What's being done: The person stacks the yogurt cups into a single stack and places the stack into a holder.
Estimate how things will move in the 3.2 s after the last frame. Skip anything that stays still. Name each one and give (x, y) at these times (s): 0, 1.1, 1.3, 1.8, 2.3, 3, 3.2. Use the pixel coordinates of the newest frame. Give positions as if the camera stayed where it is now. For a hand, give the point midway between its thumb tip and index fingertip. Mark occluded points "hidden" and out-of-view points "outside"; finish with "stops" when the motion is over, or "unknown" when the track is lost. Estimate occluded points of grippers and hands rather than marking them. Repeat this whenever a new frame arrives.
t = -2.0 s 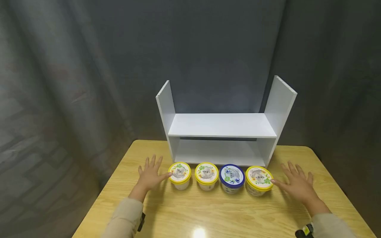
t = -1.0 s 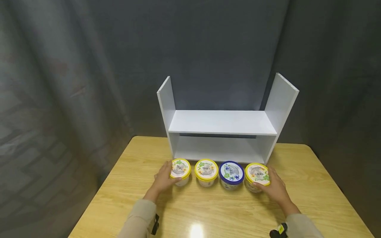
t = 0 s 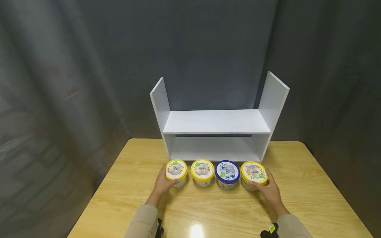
yogurt cup with yellow lid: (177, 173) (176, 167) (178, 165) (183, 162) (193, 161) (212, 164) (220, 164)
left hand: (175, 173) (172, 167) (175, 165) (180, 163) (190, 161) (210, 163) (217, 162)

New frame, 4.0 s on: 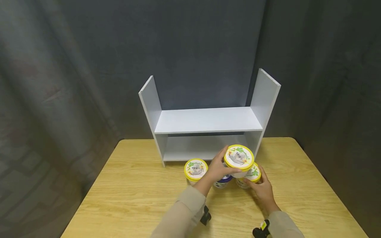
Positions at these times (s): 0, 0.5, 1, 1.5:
yogurt cup with yellow lid: (239, 161) (246, 161) (251, 162) (251, 162)
left hand: (237, 158) (247, 157) stops

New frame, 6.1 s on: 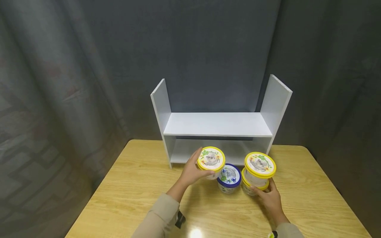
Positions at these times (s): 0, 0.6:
yogurt cup with yellow lid: (211, 163) (226, 156)
left hand: (210, 161) (225, 152)

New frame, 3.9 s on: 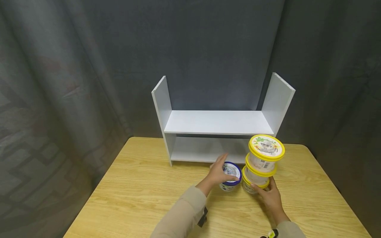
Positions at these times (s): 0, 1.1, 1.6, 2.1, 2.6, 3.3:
yogurt cup with blue lid: (230, 177) (229, 176) (228, 176) (226, 173) (225, 167) (223, 155)
left hand: (236, 167) (230, 175) (230, 176) (227, 171) (225, 164) (223, 151)

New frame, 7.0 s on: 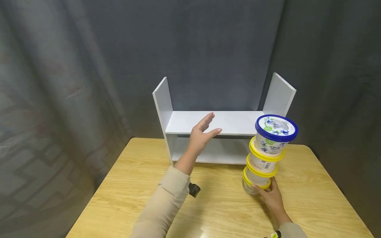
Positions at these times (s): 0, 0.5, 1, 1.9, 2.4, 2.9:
left hand: (219, 121) (182, 121) (159, 117) (160, 113) stops

